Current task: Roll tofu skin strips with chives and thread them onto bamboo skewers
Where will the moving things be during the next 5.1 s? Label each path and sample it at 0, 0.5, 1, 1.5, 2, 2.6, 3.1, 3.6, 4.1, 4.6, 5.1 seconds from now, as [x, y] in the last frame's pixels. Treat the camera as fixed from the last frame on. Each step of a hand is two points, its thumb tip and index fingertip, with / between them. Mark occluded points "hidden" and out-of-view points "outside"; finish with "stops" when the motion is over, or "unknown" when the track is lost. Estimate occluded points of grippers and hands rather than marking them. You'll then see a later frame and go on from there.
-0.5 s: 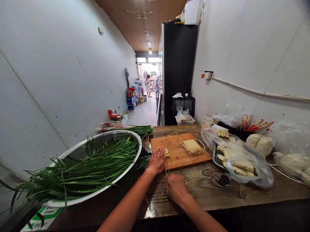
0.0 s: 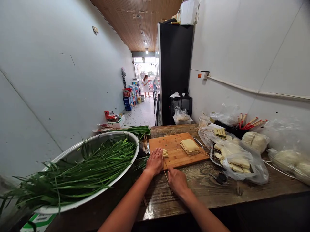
black cleaver with wooden handle: hidden hidden hidden hidden hidden [138, 165] [138, 165] [140, 159] [144, 163] [146, 180] [244, 162]
left hand: [163, 157]/[163, 150] [160, 154]/[162, 145] [155, 162]/[155, 151] [157, 165]/[158, 155] [159, 191]/[163, 184] [152, 194]/[158, 191] [149, 209]/[158, 204] [135, 187]/[139, 178] [104, 190]/[111, 194] [107, 188]/[115, 187] [162, 170]/[161, 166]
right hand: [169, 172]/[169, 174] [169, 171]/[170, 175] [167, 172]/[169, 175] [170, 169]/[172, 173] [160, 169]/[158, 171] [156, 165]/[155, 161] [143, 172]/[151, 172] [139, 176]/[141, 164] [141, 184]/[143, 167] [166, 205]/[161, 196] [232, 199]/[231, 217]

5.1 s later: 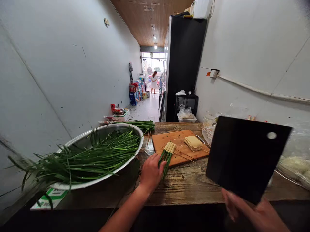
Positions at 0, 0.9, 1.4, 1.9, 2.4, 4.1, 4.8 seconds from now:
skewered tofu skin and chive rolls: [169, 149] [168, 155] [168, 155] hidden hidden [170, 147] [170, 147]
black cleaver with wooden handle: [248, 160] [172, 146] [172, 146] [171, 146] [171, 146] [196, 165] [167, 170]
bunch of chive ends: hidden hidden hidden [168, 158] [167, 157] [138, 161] [137, 164]
left hand: [164, 163]/[163, 159] [168, 157]/[168, 154] [168, 158]/[168, 156] [168, 158]/[168, 157] [167, 159]/[167, 158] [137, 171]/[142, 169] [133, 181]/[139, 175]
right hand: [232, 194]/[229, 211] [183, 153]/[183, 153] [183, 153]/[182, 153] [182, 153]/[182, 153] [180, 152]/[181, 152] [201, 180]/[203, 185] [186, 211]/[177, 180]

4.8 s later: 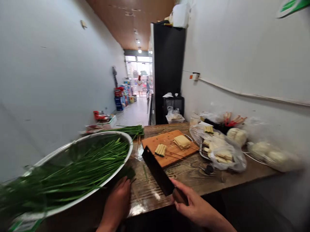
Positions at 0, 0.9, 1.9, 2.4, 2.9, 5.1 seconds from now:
black cleaver with wooden handle: [158, 171] [190, 173] [167, 127] [163, 129] stops
left hand: [125, 191]/[131, 183] [156, 166]/[158, 160] [135, 184]/[145, 175] unknown
right hand: [179, 208]/[169, 181] [220, 227]/[206, 194] [174, 134]/[172, 130] [172, 132]/[169, 127] [175, 131]/[173, 130] unknown

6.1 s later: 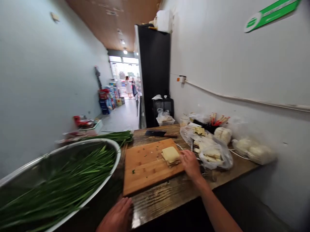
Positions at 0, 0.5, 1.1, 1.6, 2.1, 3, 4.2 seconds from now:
square tofu skin sheet: [170, 154] [170, 154] [170, 154] [169, 156] [171, 154] [147, 168] [139, 179]
left hand: [123, 213]/[131, 202] outside [90, 201]/[96, 187] [140, 194]/[145, 190] [171, 162]/[170, 164] [142, 182]/[145, 184] [72, 198]/[75, 195]
right hand: [180, 156]/[178, 154] [154, 181]/[150, 179] [173, 157]/[171, 155] [172, 163]/[170, 161] [177, 161]/[173, 159] [155, 174]/[154, 177] [92, 184]/[91, 185]

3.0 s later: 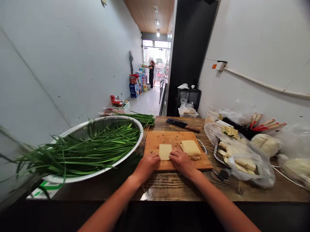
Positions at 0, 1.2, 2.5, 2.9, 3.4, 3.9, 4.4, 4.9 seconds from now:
small bunch of chives: hidden hidden hidden hidden [117, 132] [118, 134] [103, 134] [119, 130]
left hand: [159, 162]/[161, 165] [107, 155]/[109, 153] [103, 132]/[108, 131] [107, 141]/[114, 132] [115, 136]/[112, 141] [117, 140]/[112, 145] [101, 138]/[100, 144] [114, 137]/[114, 143]
right hand: [172, 159]/[170, 161] [120, 149]/[119, 150] [119, 129]/[118, 131] [121, 135]/[122, 137] [133, 135]/[127, 124] [128, 134]/[125, 130] [146, 115]/[144, 116] [129, 131]/[122, 125]

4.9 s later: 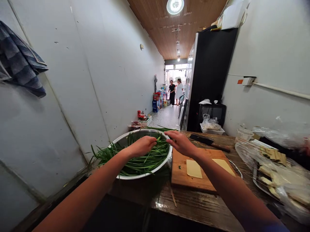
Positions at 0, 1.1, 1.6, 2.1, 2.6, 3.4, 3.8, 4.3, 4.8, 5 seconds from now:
square tofu skin sheet: [194, 169] [194, 169] [194, 169] [194, 169] [194, 169] [194, 162] stops
small bunch of chives: [160, 139] [210, 142] [213, 144] [208, 150] [195, 155] [195, 168] stops
left hand: [157, 144]/[156, 149] [214, 146]/[208, 150] [214, 145]/[209, 150] [210, 151]/[212, 152] [206, 154]/[200, 160] [192, 167]/[193, 169] [196, 168]/[195, 174] [196, 174]/[195, 175] unknown
right hand: [168, 140]/[162, 135] [213, 147]/[214, 149] [218, 146]/[216, 148] [214, 149]/[209, 150] [204, 160]/[201, 152] [198, 169]/[198, 171] [201, 171]/[200, 173] stops

